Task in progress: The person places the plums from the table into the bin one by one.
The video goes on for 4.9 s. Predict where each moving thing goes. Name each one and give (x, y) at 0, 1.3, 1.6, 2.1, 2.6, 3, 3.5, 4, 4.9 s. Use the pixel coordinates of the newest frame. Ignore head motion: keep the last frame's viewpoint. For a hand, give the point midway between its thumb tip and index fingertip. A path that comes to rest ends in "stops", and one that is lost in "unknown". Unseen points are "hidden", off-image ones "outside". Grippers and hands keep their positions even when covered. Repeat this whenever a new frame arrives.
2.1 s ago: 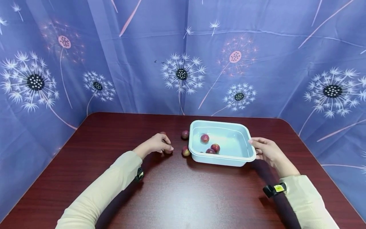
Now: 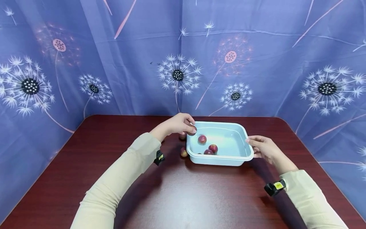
brownish-red plum: (192, 131) (201, 148) stops
left hand: (198, 128) (208, 145) (208, 148) (208, 147) (208, 139) (202, 127) (190, 125) (183, 132) (185, 145)

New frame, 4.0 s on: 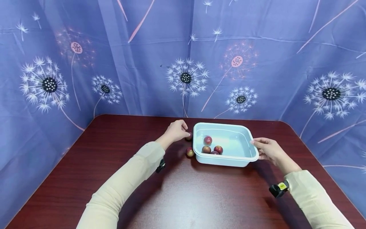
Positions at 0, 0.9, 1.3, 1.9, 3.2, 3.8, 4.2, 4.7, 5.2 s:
red and yellow plum: (190, 152) (190, 152) (190, 153) (190, 153) (185, 143) (193, 135) (200, 131) (209, 131) (217, 134)
left hand: (190, 132) (191, 145) (193, 149) (195, 152) (189, 143) (197, 135) (204, 132) (214, 134) (220, 135)

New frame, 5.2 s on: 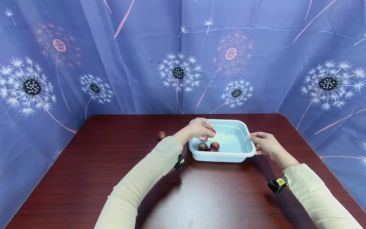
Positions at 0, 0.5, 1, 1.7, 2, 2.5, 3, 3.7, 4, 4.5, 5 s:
red and yellow plum: (212, 132) (216, 133) (215, 134) (215, 138) (219, 140) stops
left hand: (215, 132) (219, 134) (218, 134) (218, 137) (218, 137) (215, 133) (209, 125) (196, 120) (191, 120) (186, 126) (187, 129)

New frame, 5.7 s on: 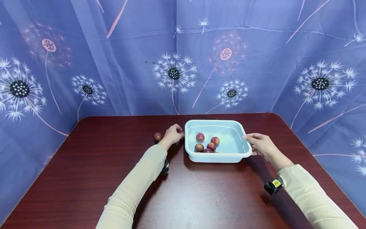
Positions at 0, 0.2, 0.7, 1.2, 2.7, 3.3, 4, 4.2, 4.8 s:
dark purple-red plum: (181, 134) (181, 134) (180, 135) (178, 137) (180, 136) (189, 130) (203, 131) (208, 132) (217, 140)
left hand: (185, 132) (185, 134) (185, 135) (182, 137) (182, 135) (192, 129) (207, 130) (211, 132) (219, 139)

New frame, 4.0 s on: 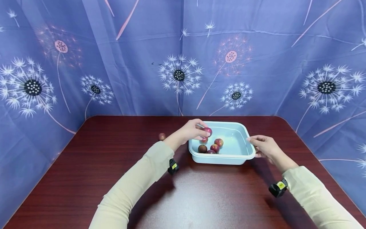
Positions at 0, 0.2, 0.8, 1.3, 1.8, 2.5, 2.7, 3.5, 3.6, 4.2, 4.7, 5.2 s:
dark purple-red plum: (207, 132) (212, 133) (220, 141) (221, 143) (225, 151) (234, 154) stops
left hand: (211, 131) (215, 133) (223, 141) (224, 143) (227, 148) (224, 145) (221, 143) (203, 126) (201, 124) (186, 122) (174, 124) (169, 128)

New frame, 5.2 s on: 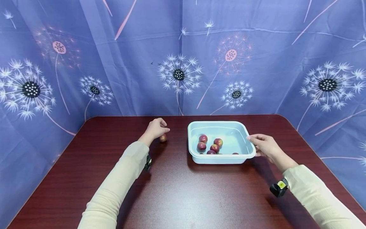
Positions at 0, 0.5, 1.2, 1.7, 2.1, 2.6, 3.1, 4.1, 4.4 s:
reddish plum: (163, 137) (164, 138) (164, 139) (165, 136) (168, 135) (173, 133) (178, 129) (197, 131) (201, 133)
left hand: (169, 128) (168, 133) (167, 136) (169, 133) (172, 130) (176, 129) (181, 125) (201, 126) (206, 129)

